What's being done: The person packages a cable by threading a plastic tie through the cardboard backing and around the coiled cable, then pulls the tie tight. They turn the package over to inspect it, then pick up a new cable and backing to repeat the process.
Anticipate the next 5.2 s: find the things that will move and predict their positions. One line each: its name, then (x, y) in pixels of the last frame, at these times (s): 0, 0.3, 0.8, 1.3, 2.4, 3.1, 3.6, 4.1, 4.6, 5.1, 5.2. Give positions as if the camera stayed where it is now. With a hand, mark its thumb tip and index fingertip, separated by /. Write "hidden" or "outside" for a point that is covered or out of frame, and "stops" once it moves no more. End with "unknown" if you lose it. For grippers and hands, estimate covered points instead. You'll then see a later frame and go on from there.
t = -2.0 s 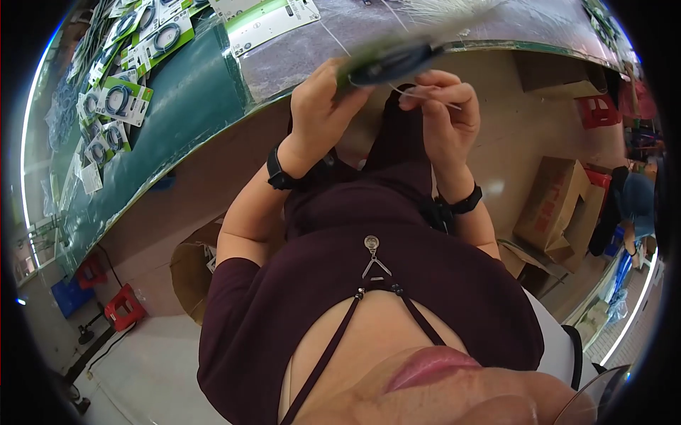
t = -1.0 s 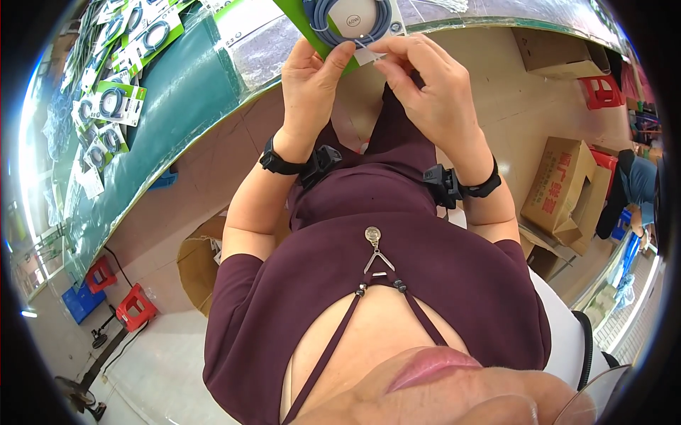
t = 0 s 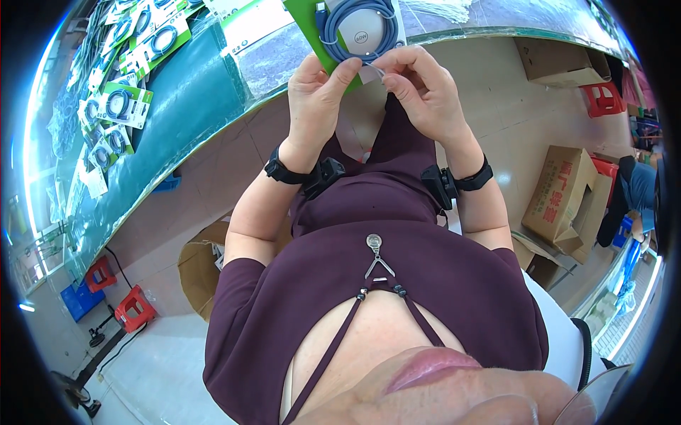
right hand: (386, 77)/(380, 62) (383, 77)/(380, 61) (383, 76)/(381, 59) (393, 66)/(389, 56) (389, 73)/(384, 54) (391, 64)/(388, 53) (391, 63)/(382, 54) (387, 64)/(379, 59) stops

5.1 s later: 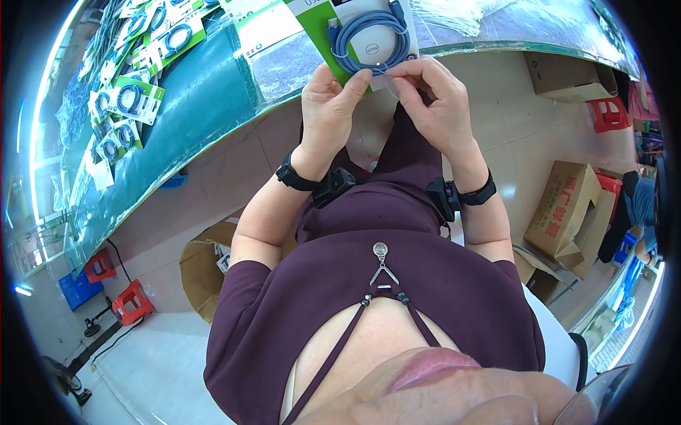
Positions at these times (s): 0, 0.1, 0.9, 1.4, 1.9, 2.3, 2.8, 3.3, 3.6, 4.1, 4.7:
green and white card with attached blue cable: (358, 31) (356, 29) (376, 36) (449, 96) (461, 113) (467, 115) (391, 52) (389, 55) (389, 52) (344, 58) outside
white plastic tie: (385, 76) (385, 75) (387, 78) (403, 27) (429, 34) (427, 35) (399, 91) (403, 89) (401, 86) hidden hidden
left hand: (366, 75)/(360, 61) (365, 74)/(359, 60) (374, 81)/(366, 61) (382, 92)/(389, 73) (391, 102)/(404, 87) (395, 102)/(407, 87) (378, 82)/(381, 57) (377, 84)/(380, 64) (376, 82)/(381, 66) (324, 65)/(332, 62) (308, 40)/(299, 17)
right hand: (400, 79)/(395, 71) (400, 80)/(396, 72) (405, 79)/(402, 73) (400, 104)/(403, 80) (414, 129)/(434, 94) (425, 111)/(439, 79) (410, 82)/(415, 56) (410, 82)/(418, 58) (403, 86)/(405, 74) (409, 48)/(403, 38) (389, 21)/(380, 11)

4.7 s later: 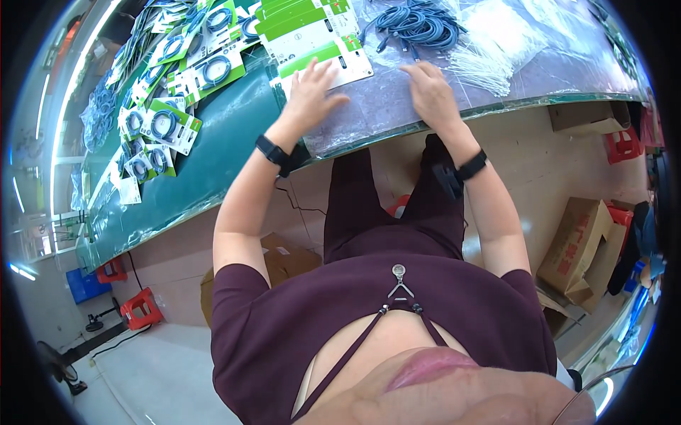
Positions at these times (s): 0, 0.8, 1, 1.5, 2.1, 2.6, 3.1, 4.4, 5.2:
green and white cardboard backing: (326, 67) (364, 95) (369, 102) (375, 106) (379, 119) (379, 119) (379, 119) (375, 112) (379, 116)
coiled blue cable: hidden (414, 10) (416, 35) (409, 66) (400, 104) (403, 112) (379, 100) (413, 103) (388, 109)
left hand: (340, 92)/(331, 67) (377, 151)/(374, 110) (389, 160)/(383, 117) (389, 159)/(384, 119) (364, 105)/(382, 103) (375, 113)/(385, 117) (369, 115)/(373, 117) (351, 132)/(346, 115) (378, 148)/(373, 119)
right hand: (414, 78)/(406, 68) (428, 30)/(427, 22) (437, 53)/(430, 44) (429, 83)/(424, 72) (434, 79)/(423, 87) (430, 87)/(418, 92) (409, 131)/(413, 105) (448, 89)/(425, 90) (408, 139)/(389, 101)

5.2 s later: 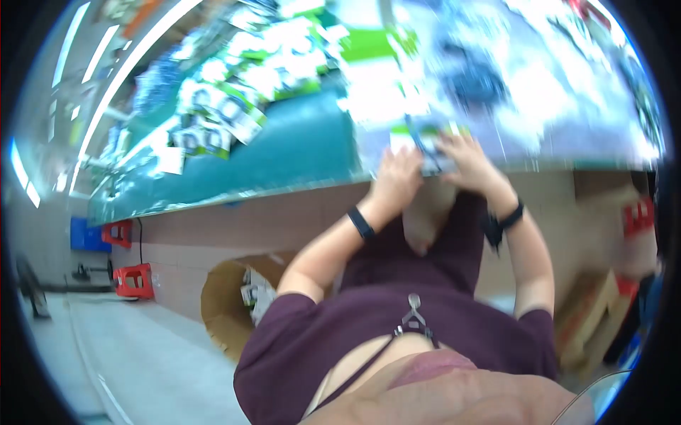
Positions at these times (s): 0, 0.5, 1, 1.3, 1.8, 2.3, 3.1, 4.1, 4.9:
green and white cardboard backing: (428, 149) (428, 158) (424, 158) (427, 166) (431, 169) (431, 171) (444, 169) (465, 137) (470, 153)
coiled blue cable: (434, 147) (433, 150) (427, 148) (427, 157) (420, 159) (422, 160) (428, 158) (441, 126) (449, 142)
white plastic tie: hidden hidden hidden hidden hidden hidden (500, 141) (459, 163) (451, 168)
left hand: (419, 180)/(420, 153) (415, 190)/(419, 163) (408, 164)/(416, 164) (417, 172)/(424, 170) (423, 175)/(427, 170) (422, 176)/(421, 172) (426, 174)/(426, 169) (434, 141)/(440, 144) (447, 158)/(455, 157)
right hand: (446, 177)/(437, 139) (447, 168)/(438, 160) (440, 164)/(436, 156) (437, 175)/(436, 168) (439, 176)/(434, 169) (439, 178)/(438, 169) (508, 133)/(510, 130) (466, 167)/(467, 162) (473, 169)/(473, 159)

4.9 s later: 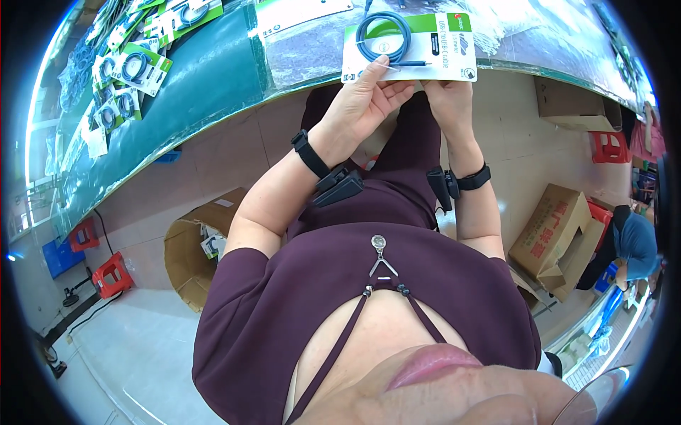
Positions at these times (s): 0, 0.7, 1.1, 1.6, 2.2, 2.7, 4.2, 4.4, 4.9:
green and white cardboard backing: (410, 47) (412, 59) (408, 62) (411, 64) (433, 64) (482, 120) (455, 135) (453, 142) (448, 134)
coiled blue cable: (383, 39) (389, 45) (401, 52) (409, 60) (432, 63) (522, 161) (474, 184) (468, 217) (471, 207)
white plastic tie: (392, 70) (395, 98) (397, 105) (400, 116) (422, 106) hidden hidden hidden hidden
left hand: (383, 57)/(394, 57) (390, 66)/(397, 61) (395, 76)/(397, 64) (377, 72)/(390, 76) (409, 76)/(419, 75) (455, 113)/(474, 95) (428, 123)/(435, 97) (424, 122)/(435, 106) (404, 118)/(412, 100)
right hand: (419, 69)/(418, 58) (419, 80)/(420, 70) (425, 90)/(423, 77) (411, 111)/(417, 110) (430, 110)/(432, 112) (457, 110)/(461, 94) (387, 169)/(380, 127) (387, 110)/(381, 82) (412, 152)/(406, 136)

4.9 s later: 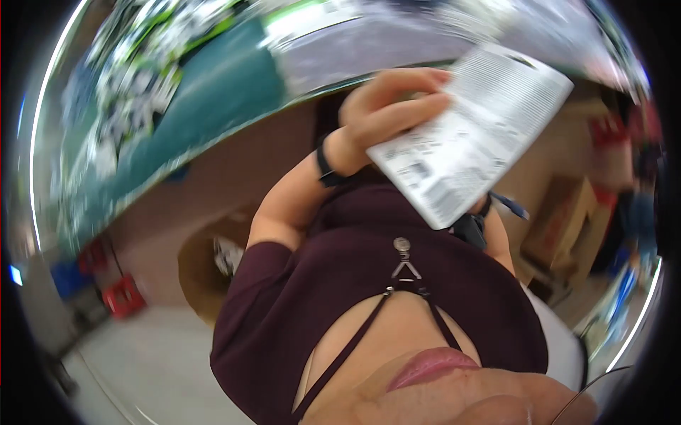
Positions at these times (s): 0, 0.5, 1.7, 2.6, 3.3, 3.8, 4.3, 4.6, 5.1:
green and white cardboard backing: (470, 133) (451, 50) (455, 144) (431, 141) (395, 46) (400, 49) (397, 49) (401, 50) (385, 50)
coiled blue cable: (498, 200) (482, 95) (485, 231) (457, 191) (395, 44) (403, 51) (401, 52) (407, 52) (399, 48)
left hand: (439, 119)/(449, 102) (411, 88)/(403, 77) (406, 135)/(402, 115) (411, 144)/(394, 109) (399, 72)/(391, 54) (403, 74)/(397, 55) (397, 71)/(388, 54) (403, 72)/(393, 54) (397, 70)/(383, 53)
right hand: (432, 153)/(425, 139) (426, 71)/(432, 47) (405, 112)/(374, 93) (404, 125)/(390, 102) (427, 80)/(422, 73) (427, 73)/(429, 69) (425, 74)/(427, 67) (428, 68)/(432, 59) (436, 77)/(434, 69)

